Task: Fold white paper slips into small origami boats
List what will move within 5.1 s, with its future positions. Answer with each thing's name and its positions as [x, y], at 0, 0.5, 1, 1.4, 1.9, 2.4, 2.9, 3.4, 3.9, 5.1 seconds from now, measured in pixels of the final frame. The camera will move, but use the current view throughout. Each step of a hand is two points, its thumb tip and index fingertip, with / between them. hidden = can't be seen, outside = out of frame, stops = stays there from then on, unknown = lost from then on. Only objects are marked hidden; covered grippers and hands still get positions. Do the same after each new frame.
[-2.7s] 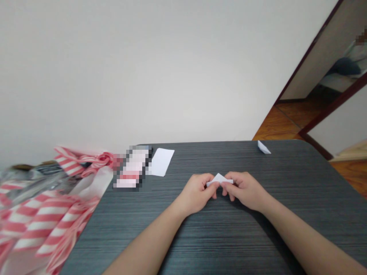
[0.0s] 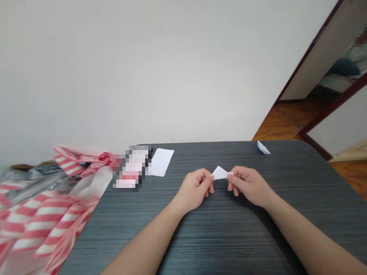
left hand: [214, 176]/[212, 186] [218, 183]/[215, 194] [219, 182]/[220, 190] [218, 179]/[223, 180] [218, 179]/[221, 176] [218, 183]/[219, 181] [219, 183]/[225, 183] [218, 185]/[225, 183] [217, 180]/[222, 180] [217, 180]/[222, 180]
right hand: [226, 176]/[231, 187] [223, 182]/[228, 191] [225, 181]/[224, 187] [226, 181]/[224, 186] [228, 178]/[224, 179] [228, 175]/[227, 183] [228, 172]/[227, 179] [228, 172]/[228, 179] [228, 174]/[229, 173] [226, 177]/[224, 178]

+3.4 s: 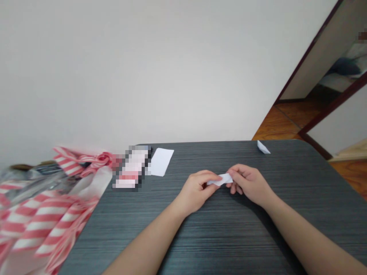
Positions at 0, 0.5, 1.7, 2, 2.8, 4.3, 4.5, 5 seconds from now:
left hand: [218, 185]/[225, 183] [217, 180]/[222, 180] [217, 180]/[222, 180] [218, 181]/[222, 182] [218, 179]/[221, 183] [217, 179]/[218, 182] [217, 180]/[219, 182] [218, 181]/[219, 175]
right hand: [228, 172]/[228, 179] [228, 174]/[229, 174] [226, 177]/[224, 178] [228, 175]/[225, 181] [225, 178]/[224, 181] [227, 176]/[227, 171] [225, 178]/[224, 180] [225, 178]/[224, 182]

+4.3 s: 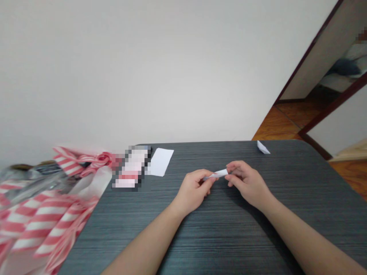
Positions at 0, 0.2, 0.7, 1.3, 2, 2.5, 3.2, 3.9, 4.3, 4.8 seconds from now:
folded white paper slip: [218, 174] [219, 175] [218, 176] [219, 177] [219, 177] [217, 178] [216, 178] [216, 179] [216, 183] [215, 183]
left hand: [216, 179]/[218, 182] [216, 180]/[219, 182] [218, 181]/[219, 175] [217, 181]/[222, 182] [216, 180]/[224, 174] [217, 181]/[222, 171] [218, 181]/[222, 186] [218, 181]/[220, 192] stops
right hand: [227, 176]/[227, 171] [224, 178]/[223, 180] [225, 178]/[223, 182] [227, 178]/[228, 175] [227, 178]/[225, 179] [227, 176]/[225, 181] [226, 179]/[224, 183] [224, 180]/[227, 186] [223, 182]/[225, 190] [224, 181]/[221, 186]

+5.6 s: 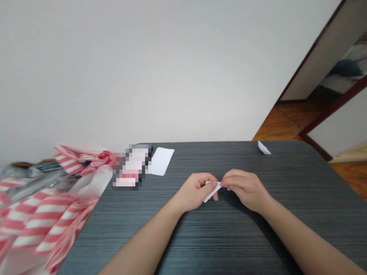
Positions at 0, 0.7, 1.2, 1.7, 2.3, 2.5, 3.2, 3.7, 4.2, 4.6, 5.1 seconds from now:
folded white paper slip: [214, 189] [216, 189] [216, 189] [216, 186] [216, 187] [216, 187] [218, 179] [219, 177] [219, 186] [224, 194] [220, 181]
left hand: [220, 183]/[219, 193] [219, 184]/[217, 197] [219, 184]/[217, 197] [218, 183]/[217, 191] [219, 186]/[220, 195] [220, 185]/[220, 194] [219, 181]/[218, 183] [218, 181]/[213, 192] [217, 184]/[226, 177] [222, 190]/[222, 192] [217, 183]/[214, 187]
right hand: [228, 183]/[220, 189] [224, 179]/[227, 193] [224, 185]/[227, 193] [224, 186]/[227, 193] [224, 187]/[225, 195] [224, 187]/[226, 194] [226, 181]/[231, 192] [226, 178]/[229, 187] [225, 182]/[228, 191] [222, 188]/[223, 194] [231, 173]/[225, 182]

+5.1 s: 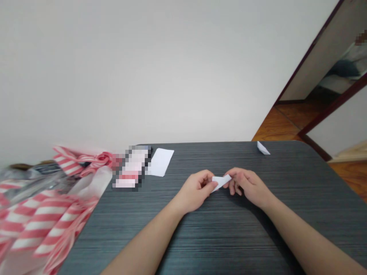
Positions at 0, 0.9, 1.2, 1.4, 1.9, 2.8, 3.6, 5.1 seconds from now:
left hand: [217, 184]/[214, 187] [219, 182]/[221, 190] [219, 182]/[221, 187] [219, 181]/[221, 182] [217, 180]/[219, 179] [220, 183]/[225, 184] [219, 182]/[225, 183] [219, 181]/[219, 186]
right hand: [231, 174]/[224, 182] [228, 176]/[227, 178] [226, 177]/[224, 176] [227, 177]/[224, 177] [226, 178]/[222, 178] stops

